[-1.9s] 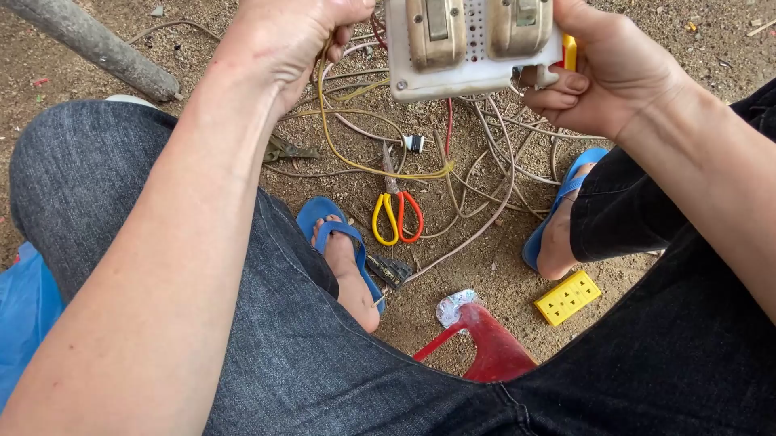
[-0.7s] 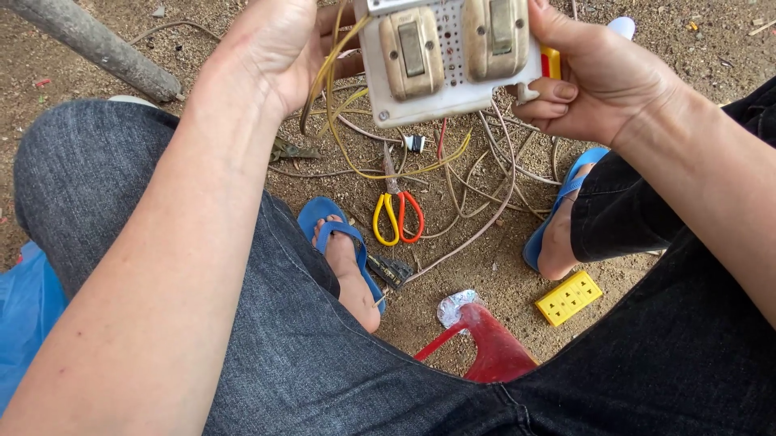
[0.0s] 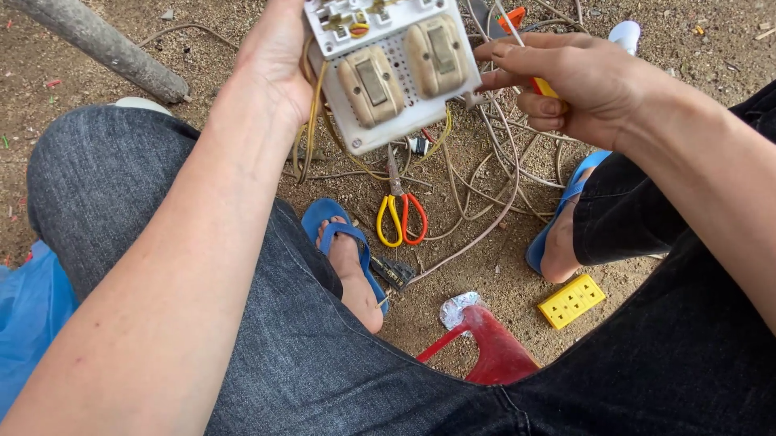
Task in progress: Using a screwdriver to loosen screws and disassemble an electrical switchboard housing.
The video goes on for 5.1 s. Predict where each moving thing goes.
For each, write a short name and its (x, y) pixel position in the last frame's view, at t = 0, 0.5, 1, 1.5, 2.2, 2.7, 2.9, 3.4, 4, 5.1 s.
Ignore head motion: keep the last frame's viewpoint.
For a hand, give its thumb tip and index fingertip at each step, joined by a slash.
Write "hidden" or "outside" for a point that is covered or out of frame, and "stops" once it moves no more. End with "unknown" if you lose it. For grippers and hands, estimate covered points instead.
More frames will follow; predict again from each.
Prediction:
white electrical switchboard with wires: (382, 36) (373, 43) (391, 51) (393, 64) (385, 86) (393, 93) (394, 91) (400, 88) (380, 62) (388, 55)
yellow and red screwdriver: (531, 63) (545, 40) (457, 58) (444, 59) (448, 72) (439, 83) (439, 87) (436, 87) (490, 34) (502, 64)
left hand: (314, 119)/(318, 115) (323, 139)/(326, 135) (337, 145)/(340, 141) (335, 150)/(339, 145) (371, 31)/(372, 37) (377, 32)/(378, 39) (374, 27)/(374, 40) (365, 34)/(371, 49) (347, 8)/(353, 28) (318, 8)/(352, 15)
right hand: (500, 51)/(478, 54) (522, 15)/(506, 70) (449, 65)/(420, 26) (437, 69)/(412, 38) (446, 67)/(417, 67) (428, 91)/(406, 103) (426, 95)/(405, 112) (423, 91)/(411, 128) (472, 37)/(454, 64) (471, 53)/(462, 53)

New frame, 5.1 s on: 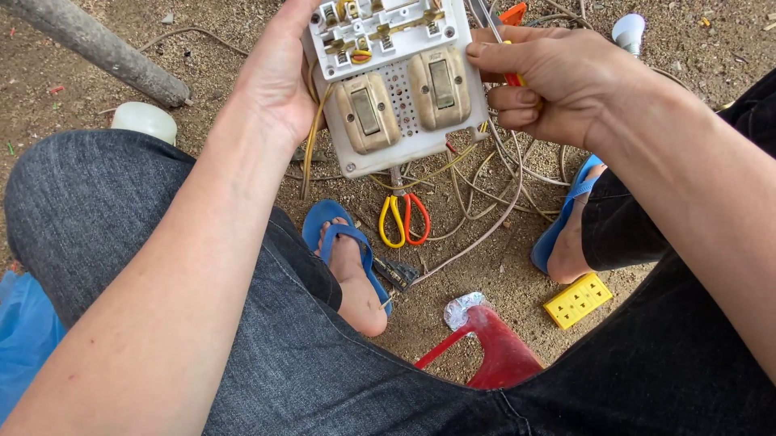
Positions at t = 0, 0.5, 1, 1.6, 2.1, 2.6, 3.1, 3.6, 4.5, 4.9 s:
white electrical switchboard with wires: (388, 51) (401, 56) (395, 59) (400, 72) (401, 91) (400, 113) (402, 126) (388, 141) (417, 159) (416, 188)
yellow and red screwdriver: (506, 58) (501, 74) (535, 36) (436, 76) (439, 87) (443, 115) (443, 133) (434, 160) (451, 174) (459, 184)
left hand: (315, 4)/(351, 10) (302, 33)/(337, 33) (298, 115)/(323, 109) (344, 25)/(378, 31) (363, 32)/(387, 44) (388, 55)/(391, 72) (395, 81)/(396, 100) (396, 102)/(385, 115) (427, 126)/(411, 135) (432, 152)/(411, 152)
right hand: (474, 48)/(465, 47) (476, 65)/(467, 63) (512, 1)/(499, 23) (428, 77)/(398, 93) (435, 64)/(398, 97) (427, 97)/(424, 131) (431, 135)/(453, 185) (431, 162)/(432, 203) (442, 180)/(446, 206) (462, 199)/(465, 212)

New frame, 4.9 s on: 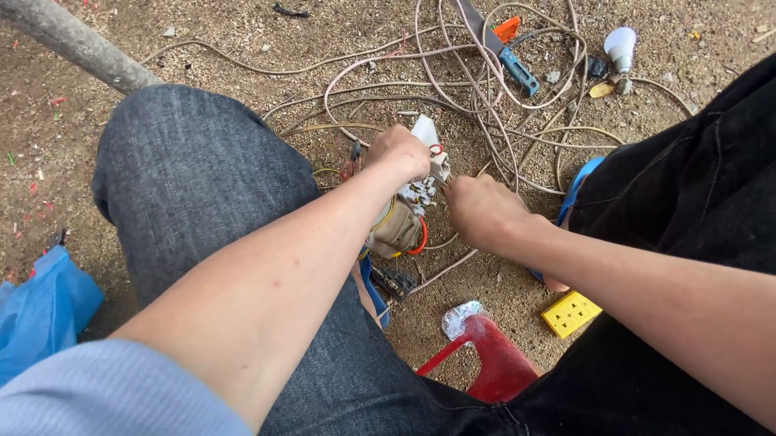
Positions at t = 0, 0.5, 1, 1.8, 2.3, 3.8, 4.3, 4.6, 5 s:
white electrical switchboard with wires: (410, 191) (425, 114) (423, 133) (417, 102) (419, 104) (405, 95) (415, 109) (406, 117) (417, 106)
yellow and red screwdriver: (451, 187) (477, 126) (458, 147) (438, 119) (431, 112) (439, 105) (435, 112) stops
left hand: (425, 156)/(404, 155) (432, 64)/(434, 101) (429, 88)/(432, 94) (394, 55)/(413, 65) (384, 47)/(415, 58) (370, 27)/(416, 44) (391, 46)/(421, 56) (400, 65)/(420, 78) (386, 49)/(421, 61)
right hand: (454, 201)/(457, 214) (452, 89)/(441, 89) (428, 111)/(426, 107) (430, 100)/(402, 89) (425, 88)/(380, 84) (423, 81)/(399, 96) (423, 89)/(416, 99) (425, 98)/(419, 111) (424, 93)/(417, 104)

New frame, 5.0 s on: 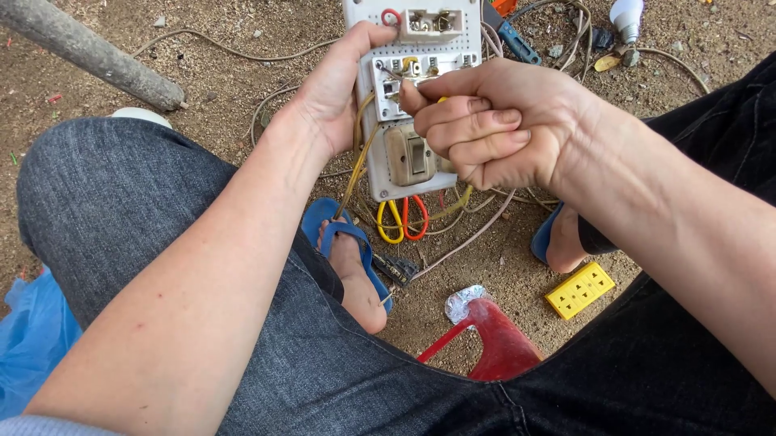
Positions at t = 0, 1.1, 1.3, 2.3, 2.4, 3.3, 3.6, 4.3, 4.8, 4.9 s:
white electrical switchboard with wires: (418, 94) (387, 87) (376, 88) (377, 78) (375, 73) (361, 81) (369, 111) (356, 98) (374, 95) (375, 95)
yellow and red screwdriver: (443, 101) (474, 78) (487, 71) (465, 72) (465, 54) (489, 59) (499, 102) (477, 79) stops
left hand: (385, 34)/(422, 47) (338, 37)/(384, 39) (318, 44)/(366, 41) (312, 24)/(363, 25) (309, 13)/(360, 10) (291, 23)/(327, 14) (316, 44)/(353, 43) (300, 48)/(339, 37) (315, 43)/(352, 36) (316, 46)/(353, 44)
right hand: (425, 80)/(418, 92) (461, 54)/(455, 59) (473, 44)/(470, 51) (455, 68)/(453, 117) (459, 53)/(464, 117) (480, 67)/(517, 138) (485, 99)/(532, 159) (463, 86)/(496, 150) (443, 49)/(429, 78) (441, 48)/(435, 80)

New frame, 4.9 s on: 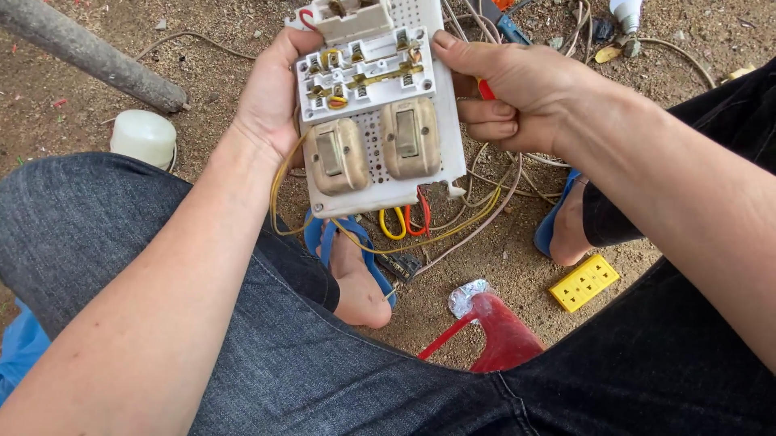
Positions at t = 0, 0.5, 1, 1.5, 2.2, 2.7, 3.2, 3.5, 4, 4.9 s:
white electrical switchboard with wires: (373, 90) (345, 65) (350, 73) (351, 79) (356, 116) (345, 70) (357, 89) (356, 116) (344, 70) (349, 89)
yellow and red screwdriver: (477, 70) (474, 98) (472, 100) (474, 100) (441, 141) (479, 92) (468, 114) (444, 147) (458, 106) (473, 95)
left hand: (312, 42)/(350, 38) (275, 11)/(327, 10) (288, 12)/(339, 18) (292, 12)/(343, 15) (340, 64)/(353, 73) (305, 27)/(334, 25) (320, 31)/(332, 47) (343, 67)/(353, 75) (320, 45)/(338, 47) (305, 35)/(325, 35)
right hand: (439, 38)/(435, 72) (457, 82)/(420, 102) (457, 85)/(429, 111) (462, 81)/(443, 100) (450, 148)/(471, 166) (495, 49)/(455, 97) (462, 113)/(490, 137) (448, 153)/(468, 162) (462, 89)/(431, 108) (477, 97)/(485, 100)

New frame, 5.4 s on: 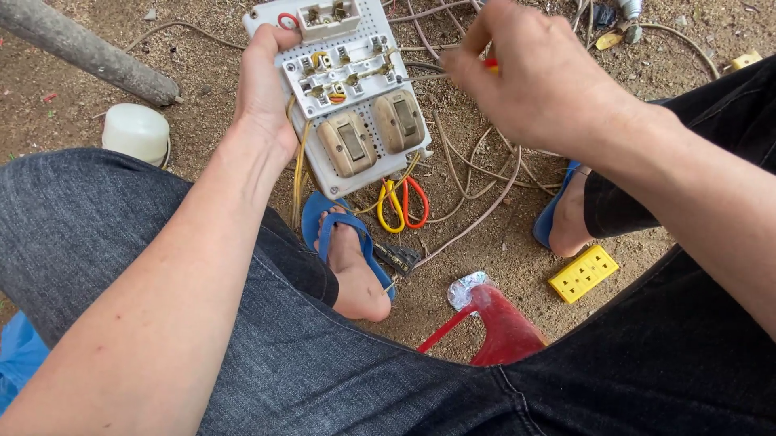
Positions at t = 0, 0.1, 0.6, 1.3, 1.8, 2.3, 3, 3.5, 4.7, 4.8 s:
white electrical switchboard with wires: (344, 85) (347, 85) (353, 93) (353, 104) (352, 107) (356, 111) (356, 108) (358, 108) (357, 86) (357, 87)
yellow and red screwdriver: (475, 65) (467, 56) (467, 58) (473, 46) (456, 62) (469, 50) (463, 62) (455, 74) (480, 20) (484, 20)
left hand: (286, 34)/(318, 33) (285, 37)/(317, 33) (298, 48)/(333, 45) (302, 49)/(340, 52) (300, 54)/(335, 58) (305, 59)/(339, 59) (308, 51)/(345, 57) (309, 58)/(340, 60) (292, 43)/(338, 35) (296, 43)/(338, 36)
right hand: (457, 61)/(482, 59) (474, 26)/(485, 65) (476, 21)/(480, 25) outside/(494, 32) (473, 50)/(459, 47) (475, 4)/(487, 47) outside/(470, 45) (471, 58)/(463, 55) outside/(493, 33) outside/(490, 25)

